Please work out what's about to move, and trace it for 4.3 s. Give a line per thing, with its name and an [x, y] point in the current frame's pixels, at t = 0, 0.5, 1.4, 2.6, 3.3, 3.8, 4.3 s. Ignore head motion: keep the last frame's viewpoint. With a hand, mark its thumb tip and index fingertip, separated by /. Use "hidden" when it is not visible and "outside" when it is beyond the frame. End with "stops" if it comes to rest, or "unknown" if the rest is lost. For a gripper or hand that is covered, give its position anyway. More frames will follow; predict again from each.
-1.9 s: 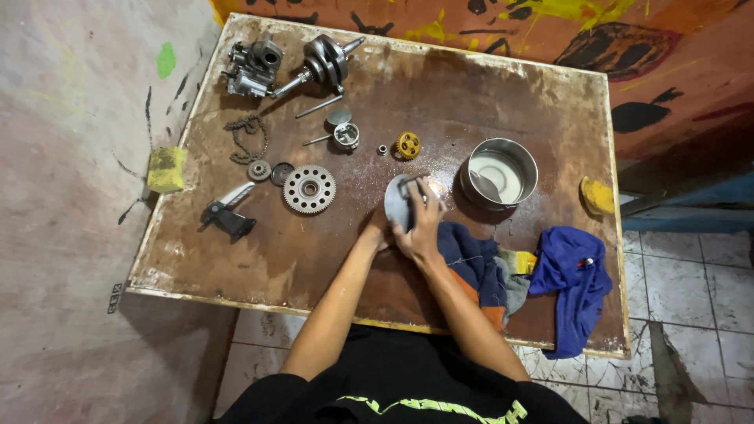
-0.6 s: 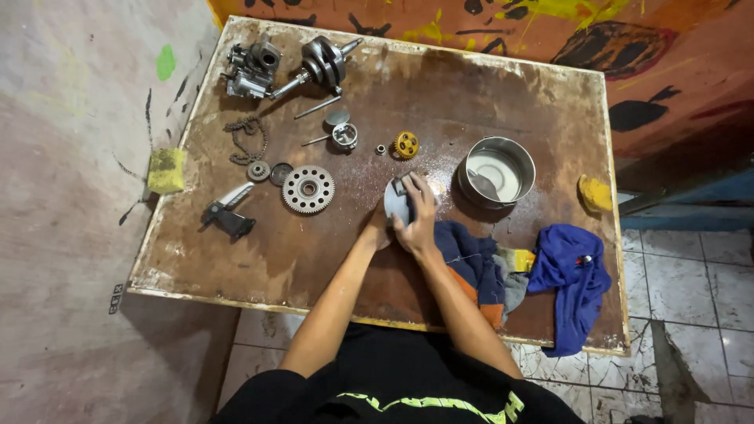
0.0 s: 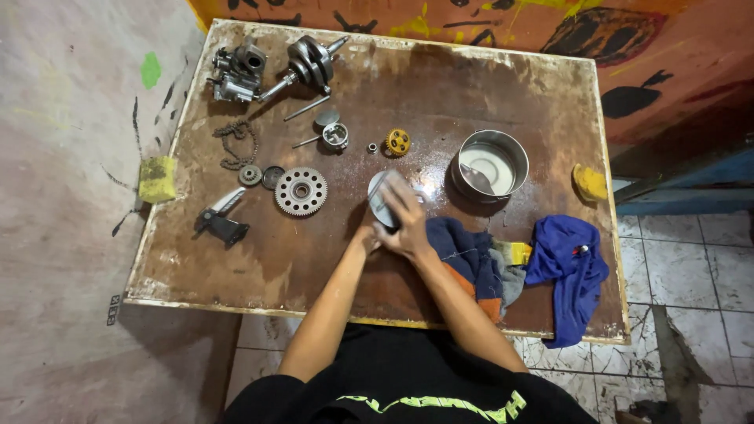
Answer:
round silver metal pulley disc: [383, 198] [363, 194] [367, 192] [377, 196] [380, 189] [372, 189] [377, 196]
grey folded sandpaper pad: [390, 192] [380, 198] [384, 194] [386, 192] [379, 205] [378, 196] [383, 197]
left hand: [378, 193]/[397, 188] [364, 193]/[375, 189] [368, 192]/[381, 185] [380, 200]/[392, 192] stops
right hand: [371, 227]/[375, 193] [379, 213]/[383, 189] [381, 212]/[387, 187] [372, 225]/[380, 189] [377, 224]/[371, 211] [369, 222]/[369, 203] [381, 215]/[374, 204]

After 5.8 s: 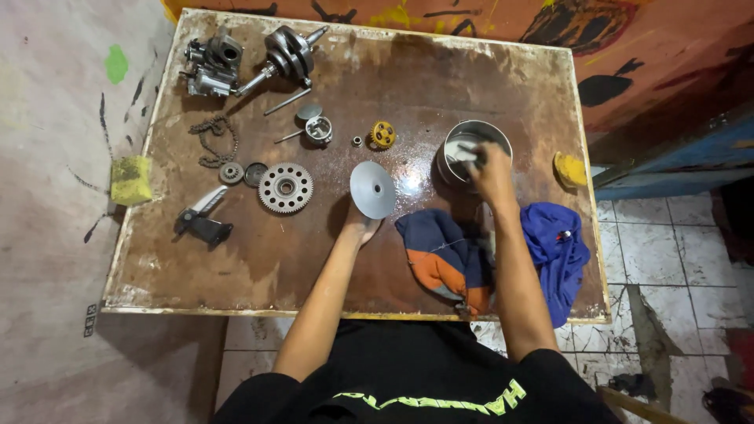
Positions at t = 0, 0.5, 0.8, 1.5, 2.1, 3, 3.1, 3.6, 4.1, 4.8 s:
round silver metal pulley disc: [372, 190] [374, 194] [373, 197] [372, 194] [358, 197] stops
grey folded sandpaper pad: [468, 153] [462, 164] [464, 162] [476, 154] [375, 202] [372, 189] [365, 196] [358, 206] [363, 191] [366, 185]
left hand: [369, 180]/[378, 168] [371, 187]/[380, 176] [369, 192]/[377, 182] [364, 191]/[376, 181] [355, 197]/[371, 188] [364, 194]/[375, 182] [364, 205]/[371, 191] [353, 209]/[373, 197] [354, 199]/[377, 188] [359, 198]/[378, 183]
right hand: [470, 159]/[478, 146] [463, 175]/[465, 167] [455, 169]/[467, 166] [456, 160]/[481, 138] [365, 210]/[363, 189] [369, 211]/[373, 181] [361, 228]/[360, 191] [356, 239]/[349, 203] [354, 226]/[361, 181] [353, 225]/[368, 174]

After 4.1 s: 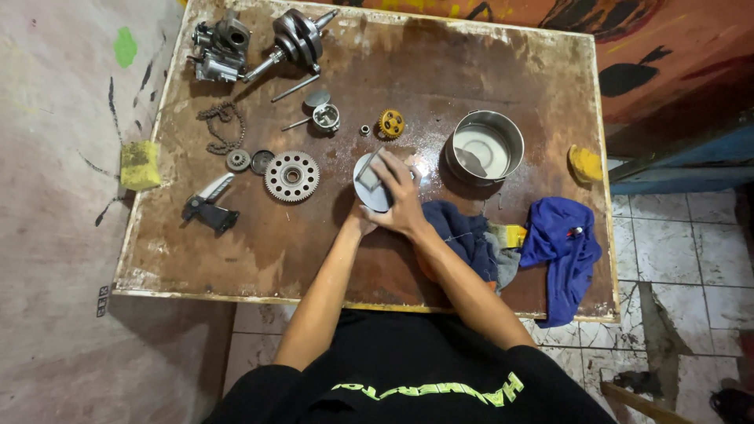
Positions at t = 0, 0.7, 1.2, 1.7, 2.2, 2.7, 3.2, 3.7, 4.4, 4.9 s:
round silver metal pulley disc: [373, 183] [372, 182] [370, 187] [371, 179] [373, 179] [381, 182] [378, 187] [380, 181] [353, 180] [369, 181]
grey folded sandpaper pad: [375, 173] [378, 167] [373, 179] [368, 193] [371, 193] [372, 190] [380, 180] [366, 196] [371, 195] [380, 169]
left hand: [366, 181]/[389, 171] [370, 180]/[390, 166] [373, 186]/[387, 172] [372, 186]/[387, 174] [374, 188]/[385, 173] [371, 183]/[386, 168] [379, 183]/[392, 167] [361, 185]/[386, 174] [349, 177]/[377, 174] [386, 203]/[392, 187]
right hand: [364, 209]/[373, 163] [363, 208]/[381, 155] [361, 213]/[373, 168] [366, 214]/[362, 187] [368, 217]/[365, 189] [374, 217]/[366, 184] [370, 202]/[378, 165] [368, 217]/[360, 191] [373, 203]/[366, 190] [367, 207]/[381, 155]

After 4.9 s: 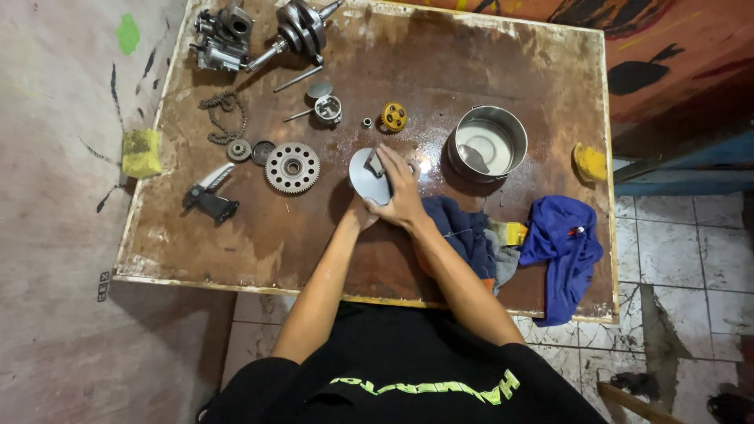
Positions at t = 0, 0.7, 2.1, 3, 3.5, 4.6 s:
grey folded sandpaper pad: [377, 164] [375, 170] [379, 188] [371, 195] [374, 180] [376, 186]
left hand: [385, 199]/[392, 184] [365, 174]/[379, 163] [382, 181]/[394, 173] [372, 178]/[385, 168] [371, 178]/[381, 166] [373, 183]/[383, 174]
right hand: [363, 202]/[378, 150] [365, 208]/[377, 157] [370, 221]/[375, 178] [376, 231]/[366, 202] [372, 204]/[373, 170] [370, 210]/[367, 180]

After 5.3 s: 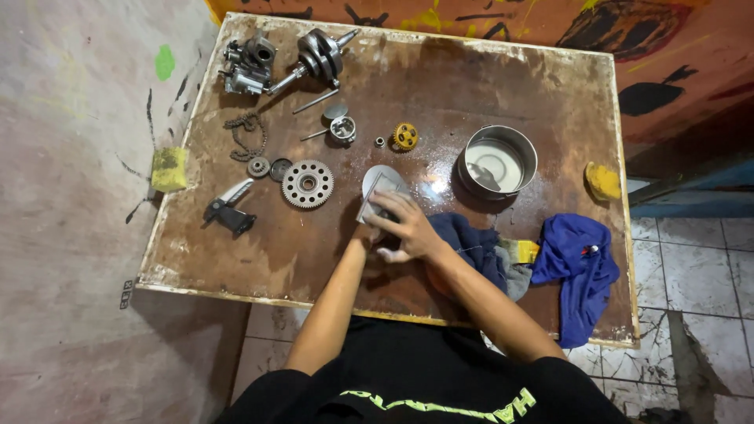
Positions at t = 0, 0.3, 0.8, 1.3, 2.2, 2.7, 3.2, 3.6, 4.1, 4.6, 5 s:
round silver metal pulley disc: [384, 188] [383, 189] [382, 189] [385, 195] [390, 201] [374, 188] [366, 187] [367, 186] [379, 192] stops
grey folded sandpaper pad: [377, 201] [382, 200] [382, 194] [387, 192] [393, 191] [386, 184] [383, 194] [388, 190] [390, 181] [386, 182] [378, 189]
left hand: [402, 221]/[398, 193] [404, 206]/[407, 180] [386, 197]/[398, 184] [395, 202]/[396, 175] [390, 197]/[398, 181] [377, 186]/[391, 180] [370, 185]/[386, 181] [371, 184]/[391, 183] [383, 190]/[396, 182] [362, 183]/[389, 174] [353, 179]/[395, 176]
right hand: [379, 247]/[366, 215] [379, 235]/[372, 202] [375, 241]/[369, 202] [375, 237]/[376, 193] [379, 231]/[383, 188] [380, 215]/[381, 183] [380, 222]/[377, 210] [383, 220]/[383, 198] [380, 215]/[386, 175] [388, 220]/[381, 186] [382, 232]/[372, 200]

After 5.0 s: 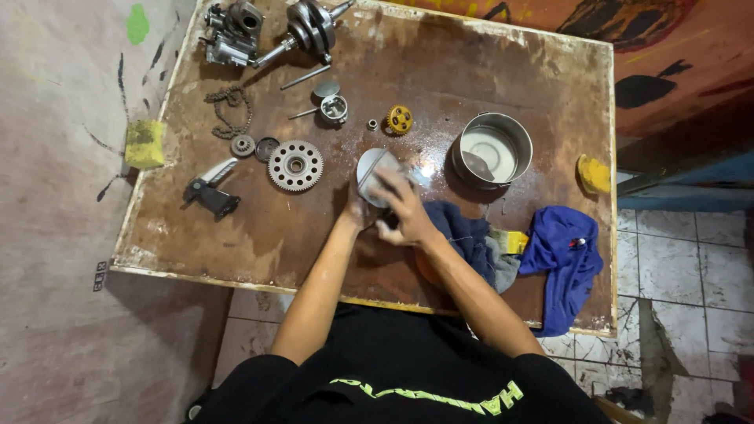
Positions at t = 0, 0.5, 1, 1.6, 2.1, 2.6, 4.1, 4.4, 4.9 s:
grey folded sandpaper pad: [378, 178] [388, 165] [370, 190] [379, 181] [393, 177] [378, 186] [379, 198] [392, 188] [395, 177]
left hand: [352, 164]/[395, 163] [354, 170]/[387, 163] [384, 194]/[401, 182] [370, 178]/[391, 172] [370, 175]/[387, 173] [375, 175]/[391, 171] [359, 172]/[384, 167] [357, 168]/[387, 163] [352, 170]/[378, 162]
right hand: [381, 222]/[372, 189] [381, 197]/[382, 166] [376, 230]/[361, 202] [381, 213]/[377, 182] [379, 206]/[398, 177] [376, 220]/[379, 177] [385, 214]/[376, 204] [390, 198]/[398, 196] [403, 189]/[403, 177]

